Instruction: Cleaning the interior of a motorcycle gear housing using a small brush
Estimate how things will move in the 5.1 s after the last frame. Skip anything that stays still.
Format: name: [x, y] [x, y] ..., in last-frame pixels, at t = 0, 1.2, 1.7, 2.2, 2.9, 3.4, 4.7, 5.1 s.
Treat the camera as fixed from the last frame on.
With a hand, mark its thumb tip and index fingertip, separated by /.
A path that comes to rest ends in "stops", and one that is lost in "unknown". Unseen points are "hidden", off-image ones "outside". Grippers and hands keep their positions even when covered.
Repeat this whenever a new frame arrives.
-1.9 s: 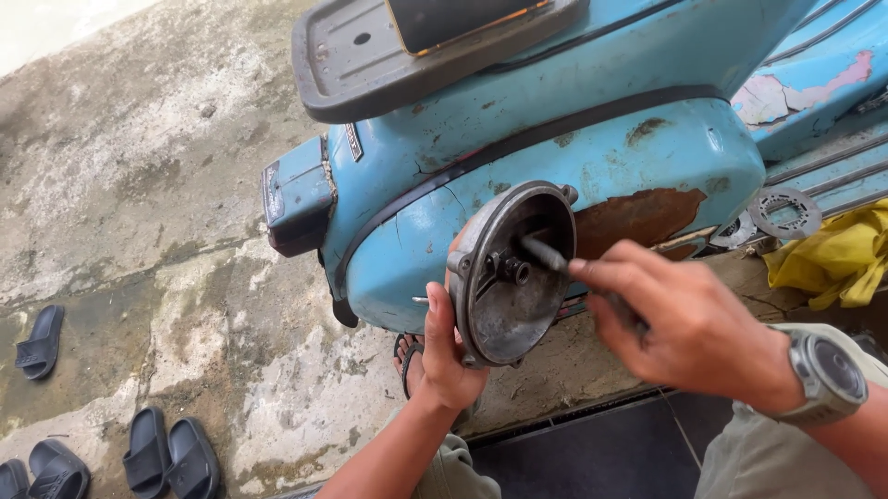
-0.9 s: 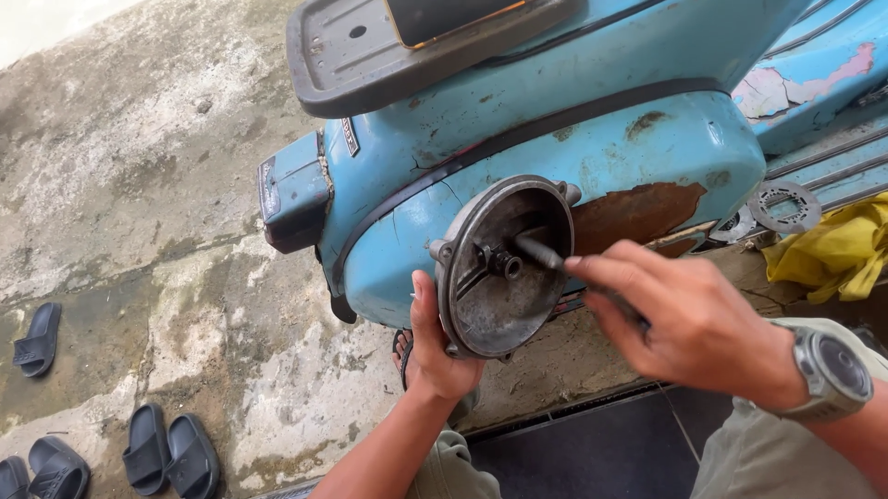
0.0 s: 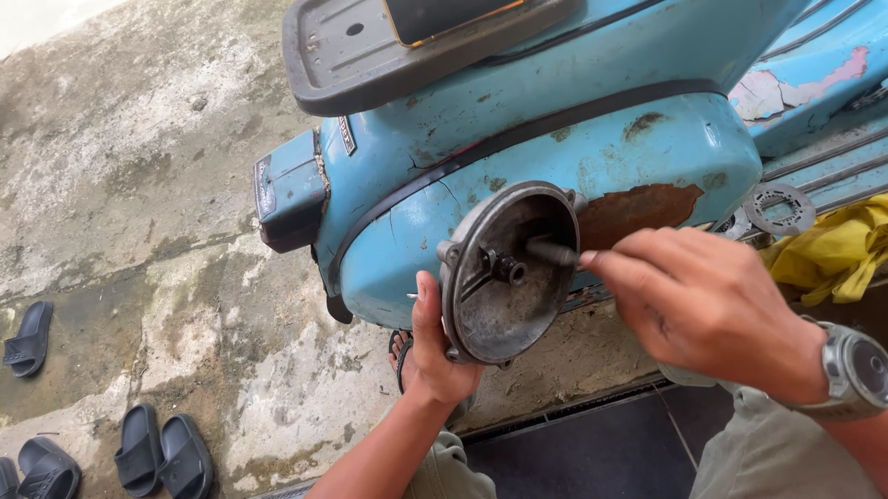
round metal gear housing: [511, 273] [515, 283] [518, 288] [525, 292] [521, 290] [511, 290] [505, 286] [504, 285]
blue-handled toothbrush: [597, 265] [660, 249] [653, 252] [648, 253] [661, 244] [655, 253] [621, 277] [656, 246]
left hand: [417, 282]/[488, 250] [438, 303]/[499, 217] [447, 315]/[506, 221] [468, 333]/[516, 229] [466, 344]/[508, 229] [454, 342]/[496, 227] [447, 340]/[488, 225] [448, 336]/[489, 221]
right hand: [613, 279]/[587, 260] [612, 281]/[591, 267] [606, 288]/[585, 271] [608, 287]/[584, 271] [610, 276]/[585, 261] [608, 285]/[589, 270] [597, 301]/[576, 291] [610, 273]/[587, 257]

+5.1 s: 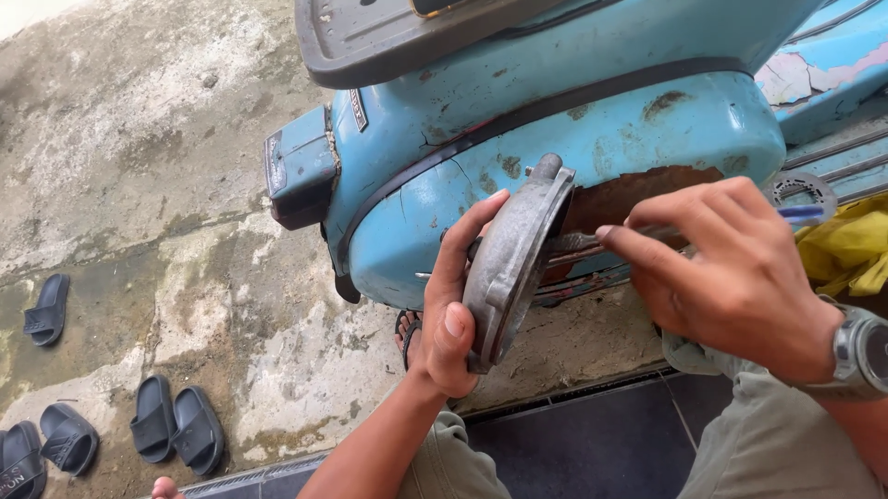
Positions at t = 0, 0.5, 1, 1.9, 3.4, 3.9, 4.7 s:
round metal gear housing: [516, 263] [519, 268] [523, 312] [509, 326] [502, 299] [540, 307] [597, 268]
blue-handled toothbrush: [673, 230] [704, 224] [718, 221] [709, 206] [656, 293] [605, 315] [675, 257]
left hand: [459, 311]/[502, 200] [460, 308]/[502, 202] [450, 326]/[484, 254] [422, 328]/[504, 288] [437, 313]/[475, 246] [499, 337]/[507, 253] [540, 304]/[524, 273]
right hand: [624, 256]/[601, 240] [635, 255]/[608, 235] [647, 266]/[623, 255] [634, 245]/[608, 235] [596, 280]/[584, 259] [550, 295]/[554, 311] [603, 285]/[589, 255]

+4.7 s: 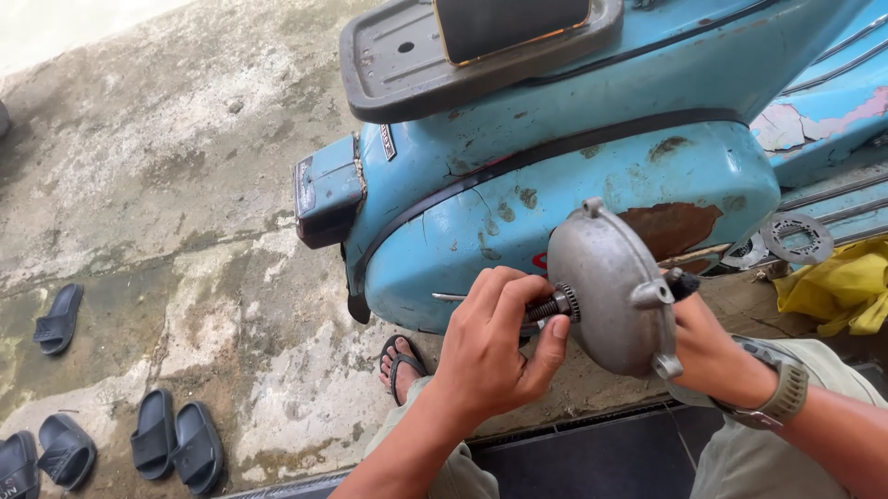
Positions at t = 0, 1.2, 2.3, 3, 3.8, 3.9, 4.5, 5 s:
round metal gear housing: [610, 291] [590, 289] [575, 292] [582, 287] [587, 286] [586, 287] [558, 299] [555, 304]
blue-handled toothbrush: [681, 284] [647, 285] [627, 289] [636, 281] [643, 282] [641, 282] [631, 312] [617, 338]
left hand: [561, 320]/[546, 291] [540, 317]/[536, 284] [530, 306]/[531, 293] [532, 310]/[530, 282] [537, 308]/[531, 280] [539, 303]/[531, 281] [520, 298]/[528, 292] [510, 290]/[526, 288]
right hand: [614, 308]/[601, 280] [590, 305]/[569, 290] [615, 286]/[599, 281] [615, 292]/[599, 287] [598, 292]/[576, 288] [597, 292]/[574, 290] [585, 280]/[569, 317] [563, 316]/[579, 304]

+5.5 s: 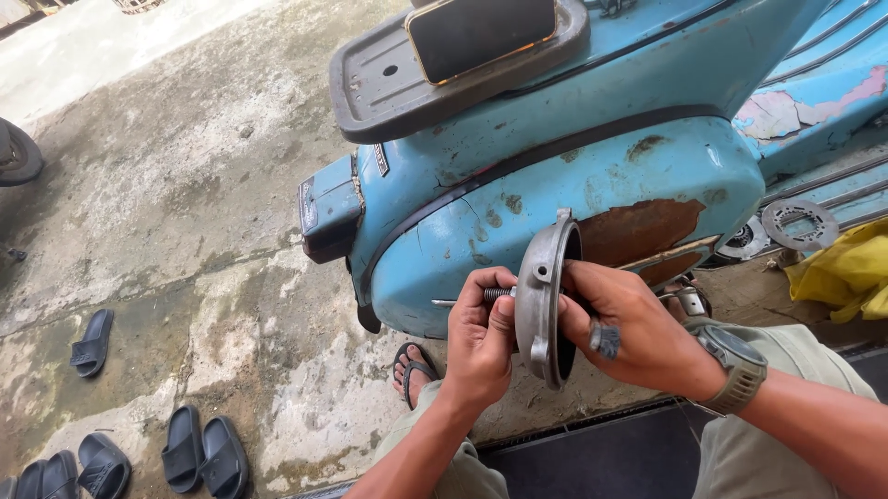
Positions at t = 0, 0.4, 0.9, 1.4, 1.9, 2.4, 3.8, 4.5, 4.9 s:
round metal gear housing: [547, 299] [552, 295] [508, 285] [509, 294] [530, 281] [513, 283] [515, 297] stops
blue-handled toothbrush: [605, 334] [612, 313] [664, 251] [654, 228] [675, 227] [656, 206] [600, 245] [588, 253] [597, 236]
left hand: [500, 294]/[510, 287] [500, 291]/[532, 268] [468, 264]/[561, 240] [484, 259]/[556, 231] [501, 253]/[582, 224] [418, 274]/[550, 228] [434, 282]/[535, 254] [433, 290]/[511, 254] [431, 288]/[516, 253]
right hand: [552, 290]/[558, 310] [562, 283]/[580, 311] [611, 262]/[608, 225] [649, 234]/[616, 194] [661, 236]/[653, 181] [665, 212]/[640, 179] [616, 254]/[589, 238] [601, 255]/[580, 243] [610, 248]/[584, 234]

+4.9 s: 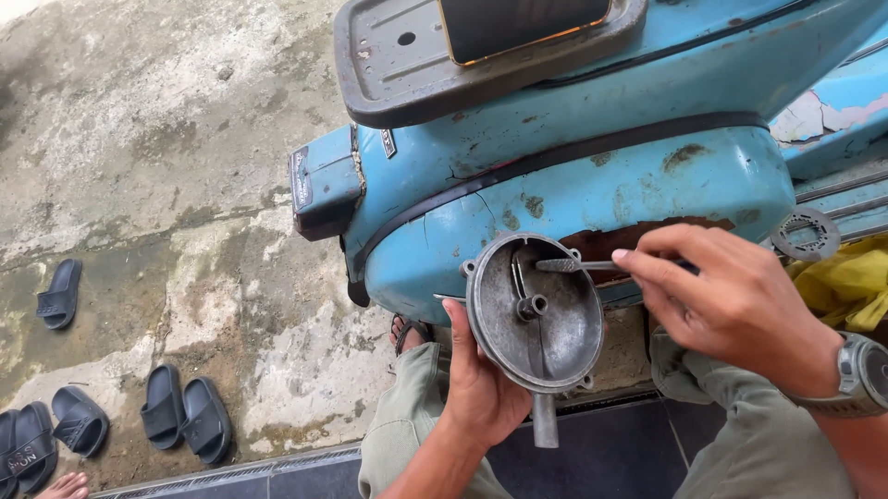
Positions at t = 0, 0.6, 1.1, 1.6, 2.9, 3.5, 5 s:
round metal gear housing: [534, 313] [532, 315] [532, 313] [528, 314] [534, 323] [531, 321] [513, 314]
blue-handled toothbrush: [631, 265] [629, 272] [636, 262] [627, 262] [615, 286] [620, 285] [606, 305]
left hand: [448, 305]/[537, 267] [453, 315]/[507, 296] [446, 305]/[516, 269] [440, 305]/[511, 266] [446, 308]/[520, 272] [444, 312]/[511, 271] [431, 318]/[487, 276]
right hand: [642, 279]/[618, 262] [641, 280]/[617, 266] [647, 273]/[624, 255] [639, 271]/[619, 252] [637, 281]/[614, 267] [638, 285]/[615, 271] [620, 306]/[601, 293]

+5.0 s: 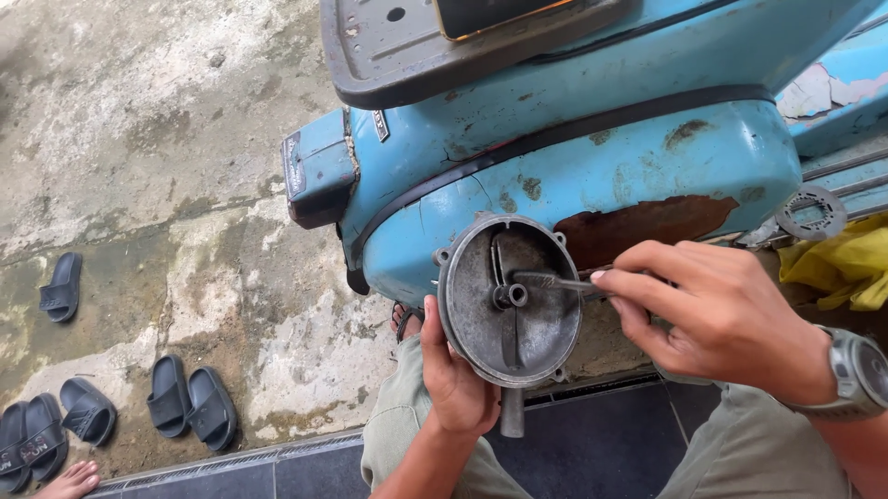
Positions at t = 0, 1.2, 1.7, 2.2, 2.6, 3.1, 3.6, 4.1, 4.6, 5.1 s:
blue-handled toothbrush: [604, 288] [607, 281] [600, 295] [590, 306] [604, 293] [599, 298] [584, 315] [604, 291] [570, 339] [605, 303]
left hand: [426, 305]/[482, 261] [407, 317]/[457, 257] [427, 324]/[469, 279] [432, 320]/[484, 271] [434, 325]/[479, 272] [436, 335]/[477, 274] [423, 342]/[466, 280] [423, 350]/[463, 284] [428, 357]/[469, 280] [438, 363]/[471, 283]
right hand: [618, 289]/[599, 276] [627, 307]/[606, 277] [618, 308]/[600, 285] [604, 316]/[584, 298] [612, 302]/[597, 285] [601, 308]/[582, 292] [605, 312]/[586, 299] [609, 300]/[595, 284] [593, 338]/[571, 321] [609, 307]/[602, 299]

